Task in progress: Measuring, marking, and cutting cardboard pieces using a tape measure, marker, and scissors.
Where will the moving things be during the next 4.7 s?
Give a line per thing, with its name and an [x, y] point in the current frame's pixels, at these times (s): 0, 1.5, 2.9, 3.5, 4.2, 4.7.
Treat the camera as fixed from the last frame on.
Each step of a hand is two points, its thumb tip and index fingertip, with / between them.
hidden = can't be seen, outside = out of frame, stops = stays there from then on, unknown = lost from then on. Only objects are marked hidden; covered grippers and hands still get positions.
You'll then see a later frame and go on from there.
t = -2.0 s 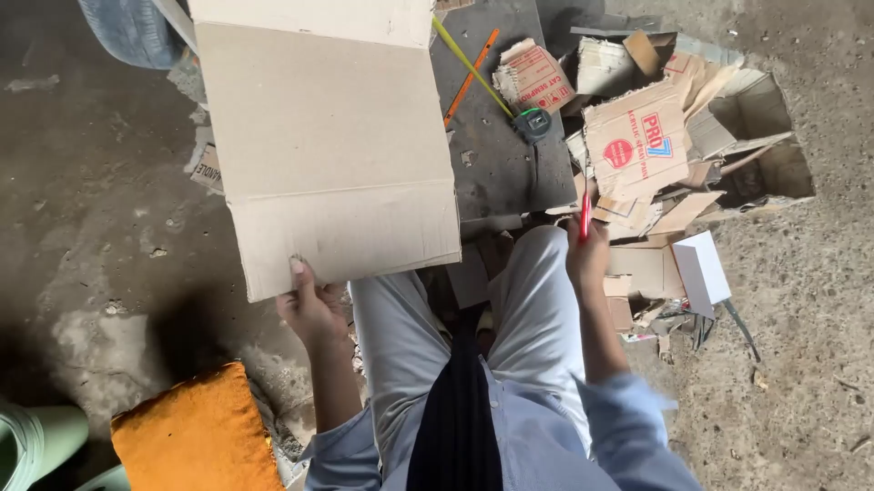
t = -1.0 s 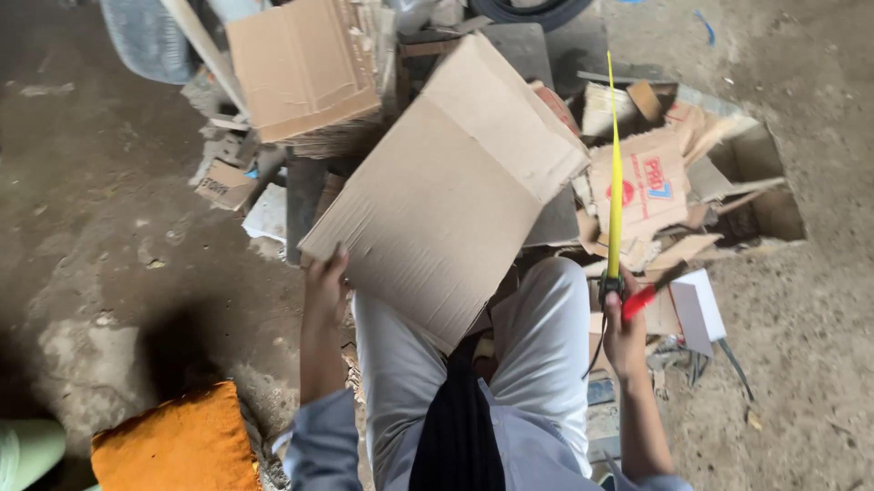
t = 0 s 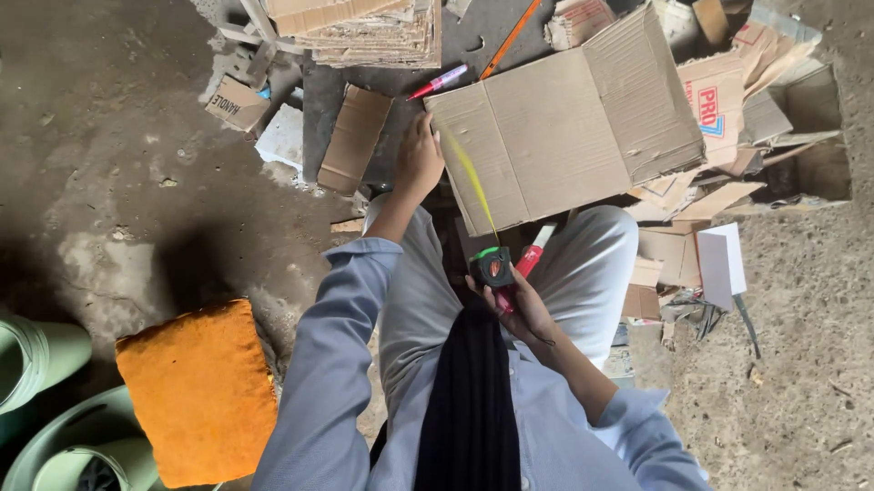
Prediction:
green and black tape measure: [492, 267] [486, 243] [494, 229] stops
red utility knife: [530, 258] [519, 240] [559, 237] [536, 116] stops
red and lilac marker: [438, 82] [438, 82] [438, 82] [437, 75] [566, 171] [509, 232]
left hand: [436, 133]/[431, 112] [459, 122]/[447, 96] [468, 170]/[439, 97] [448, 99]/[428, 74] [473, 168]/[446, 96] [473, 167]/[448, 117]
right hand: [509, 259]/[487, 263] [499, 236]/[481, 246] [570, 261]/[569, 267] [453, 79]/[450, 60] [574, 162]/[581, 162] [498, 239]/[514, 227]

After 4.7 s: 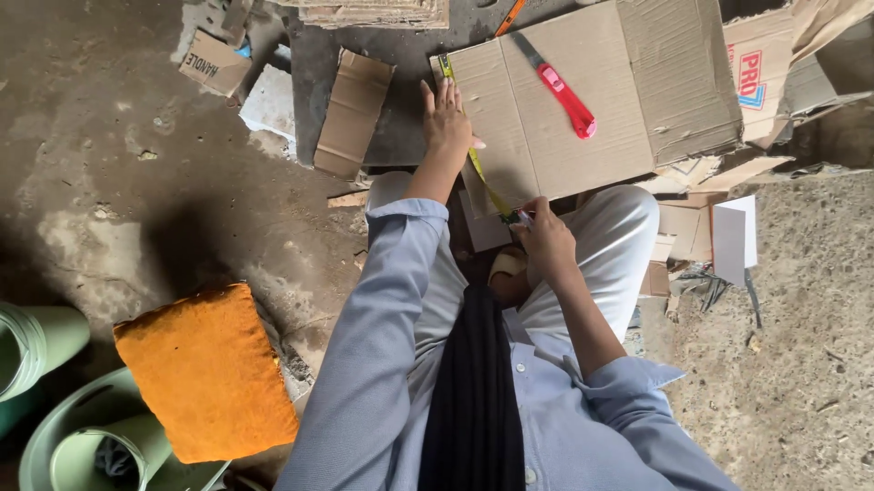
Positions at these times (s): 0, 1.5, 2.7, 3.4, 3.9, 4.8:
red and lilac marker: [524, 218] [522, 203] [522, 168] [526, 172] [523, 173] [517, 238]
left hand: [485, 145]/[457, 87] [486, 172]/[458, 89] [480, 162]/[462, 89] [477, 169]/[460, 90] [480, 170]/[460, 90] [490, 165]/[460, 81]
right hand: [513, 227]/[531, 214] [505, 199]/[511, 205] [479, 168]/[492, 170] [487, 164]/[502, 166] [486, 165]/[501, 167] [502, 224]/[522, 206]

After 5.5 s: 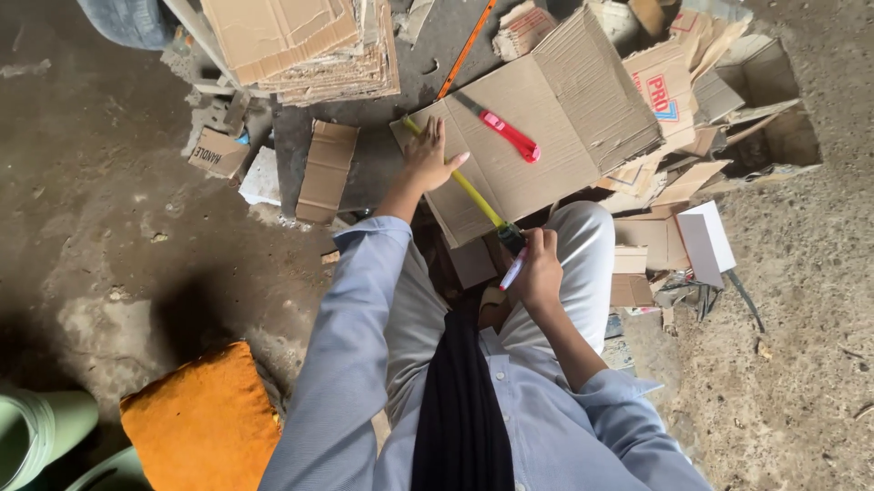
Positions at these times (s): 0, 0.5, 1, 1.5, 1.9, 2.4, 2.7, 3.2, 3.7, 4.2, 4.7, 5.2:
large creased cardboard sheet: [530, 134] [526, 132] [501, 133] [483, 137] stops
green and black tape measure: [512, 239] [533, 235] [504, 254] [490, 245] [506, 234] [484, 248] [482, 249] [476, 242] stops
red utility knife: [500, 128] [500, 128] [500, 128] [459, 138] [473, 134] [474, 134] [474, 134] [474, 134] [480, 109] stops
red and lilac marker: [513, 270] [539, 262] [547, 259] [531, 254] [547, 247] [525, 257] [524, 257] [488, 209] [490, 150] [500, 178] [493, 177] [513, 247]
left hand: [468, 152]/[442, 119] [468, 124]/[452, 99] [441, 155]/[432, 129] [434, 139]/[429, 118] [446, 129]/[446, 106] [442, 127]/[434, 99] [461, 142]/[434, 102] [462, 154]/[429, 98] stops
right hand: [501, 253]/[524, 236] [526, 249]/[547, 240] [512, 243]/[504, 247] [495, 241]/[485, 246] [508, 234]/[498, 235] [495, 240]/[484, 241] [488, 241]/[476, 249] [484, 188]/[480, 171] [499, 157]/[485, 127] [468, 172]/[476, 173] [462, 170]/[473, 174] [500, 224]/[500, 218]

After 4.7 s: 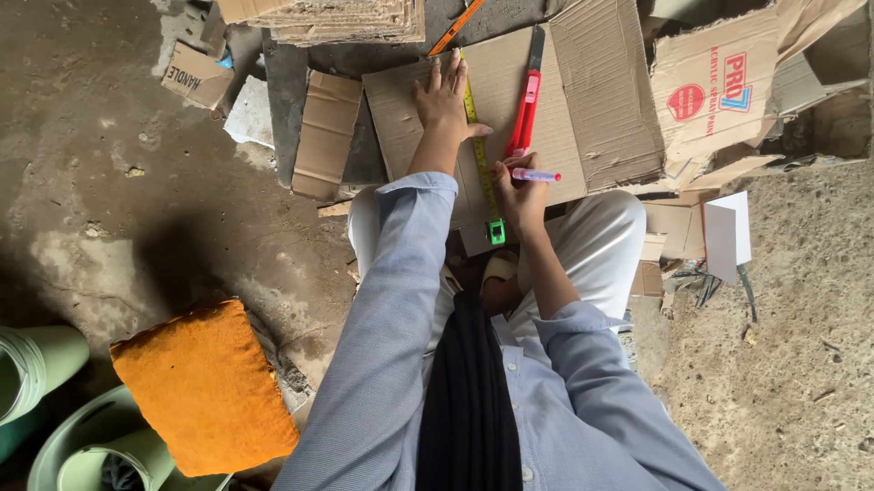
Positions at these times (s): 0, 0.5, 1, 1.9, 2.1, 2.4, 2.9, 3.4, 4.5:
large creased cardboard sheet: [512, 113] [512, 113] [512, 113] [523, 127] [503, 131] [487, 124] stops
green and black tape measure: [496, 232] [496, 232] [495, 231] [563, 237] [592, 228] [580, 226] [565, 211] [564, 216] [562, 223]
red and lilac marker: [533, 175] [541, 251] [502, 251] [574, 265] [584, 253] [570, 247] [543, 228] [538, 237] [592, 202]
left hand: [494, 133]/[462, 60] [493, 134]/[463, 62] [496, 124]/[465, 55] [467, 131]/[469, 98] [449, 128]/[458, 94] [453, 109]/[453, 71] [555, 89]/[546, 54] [550, 91]/[530, 54] [546, 141]/[524, 57]
right hand: [498, 163]/[509, 168] [530, 224]/[530, 217] [486, 238]/[501, 225] [563, 234]/[569, 220] [585, 227]/[592, 217] [582, 236]/[579, 224] [558, 236]/[564, 215] [562, 234]/[559, 221] [561, 182]/[570, 184]

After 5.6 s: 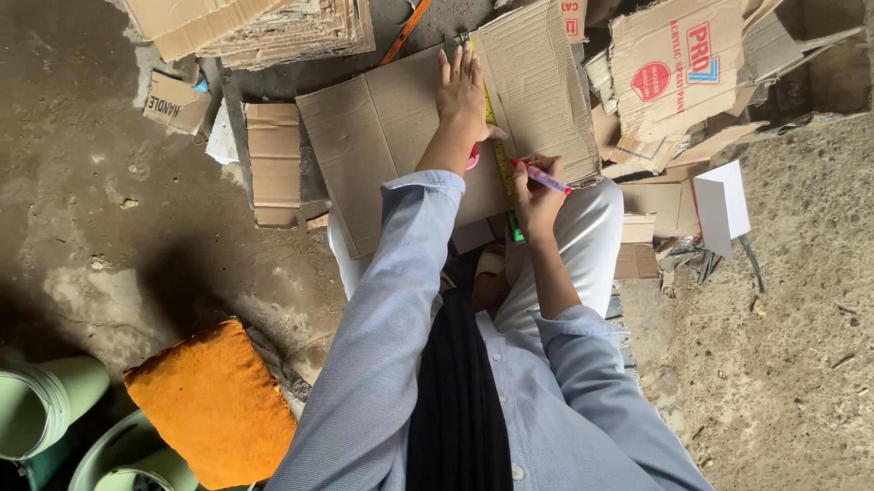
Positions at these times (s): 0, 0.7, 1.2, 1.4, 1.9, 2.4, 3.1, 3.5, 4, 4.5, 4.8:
large creased cardboard sheet: [448, 125] [448, 125] [448, 125] [448, 125] [444, 140] stops
green and black tape measure: [516, 226] [516, 226] [518, 228] [528, 241] [587, 253] [575, 242] [574, 197] [568, 210] [544, 216] hidden hidden
red utility knife: [472, 155] [472, 155] [472, 155] [472, 155] [456, 135] [455, 118] [458, 104] stops
red and lilac marker: [544, 177] [564, 245] [516, 241] [537, 258] [607, 272] [580, 249] [563, 217] [561, 229] [608, 147] [591, 150] [589, 151]
left hand: [507, 137]/[476, 56] [504, 141]/[474, 59] [510, 131]/[477, 59] [511, 88]/[486, 27] [477, 147]/[451, 134] [503, 97]/[489, 55] [510, 82]/[528, 42] [547, 92]/[529, 49] [558, 133]/[526, 50] [546, 128]/[528, 49] [549, 128]/[528, 47]
right hand: [520, 162]/[532, 169] [557, 228]/[551, 236] [502, 234]/[523, 217] [522, 241]/[539, 229] [593, 245]/[616, 243] [572, 235]/[581, 226] [578, 213]/[576, 203] [557, 218]/[569, 212] [566, 135]/[579, 130] [556, 138]/[569, 146] [557, 139]/[567, 145]

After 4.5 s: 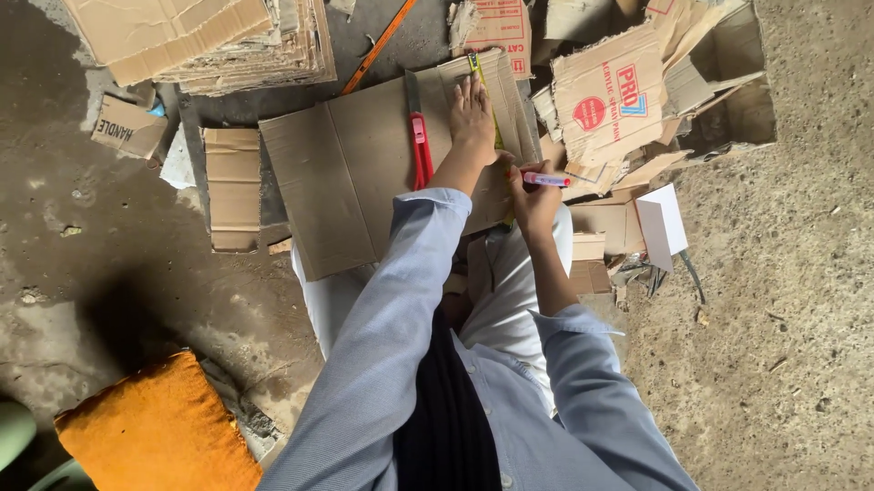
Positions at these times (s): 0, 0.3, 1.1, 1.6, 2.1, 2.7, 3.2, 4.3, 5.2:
large creased cardboard sheet: [399, 166] [399, 166] [399, 166] [402, 174] [400, 186] [389, 197] [387, 208] stops
green and black tape measure: hidden hidden [507, 235] [501, 267] [503, 296] [511, 295] [490, 296] [444, 268] [451, 227]
red utility knife: [419, 136] [419, 136] [419, 136] [414, 138] [409, 96] stops
red and lilac marker: [544, 179] [541, 179] [495, 248] [512, 281] [533, 313] [550, 315] [537, 304] [488, 253] [503, 253]
left hand: [503, 158]/[484, 87] [505, 158]/[483, 86] [508, 159]/[479, 95] [434, 150]/[403, 119] [406, 126]/[403, 131] [386, 256]/[392, 266] [352, 270]/[360, 287] [293, 243]/[270, 203] [347, 219]/[274, 204]
right hand: [512, 167]/[524, 175] [512, 168]/[522, 174] [488, 235]/[513, 227] [489, 274]/[508, 253] [510, 305]/[523, 281] [531, 301]/[537, 269] [508, 292]/[503, 267] [452, 259]/[440, 260] [484, 238]/[477, 236]

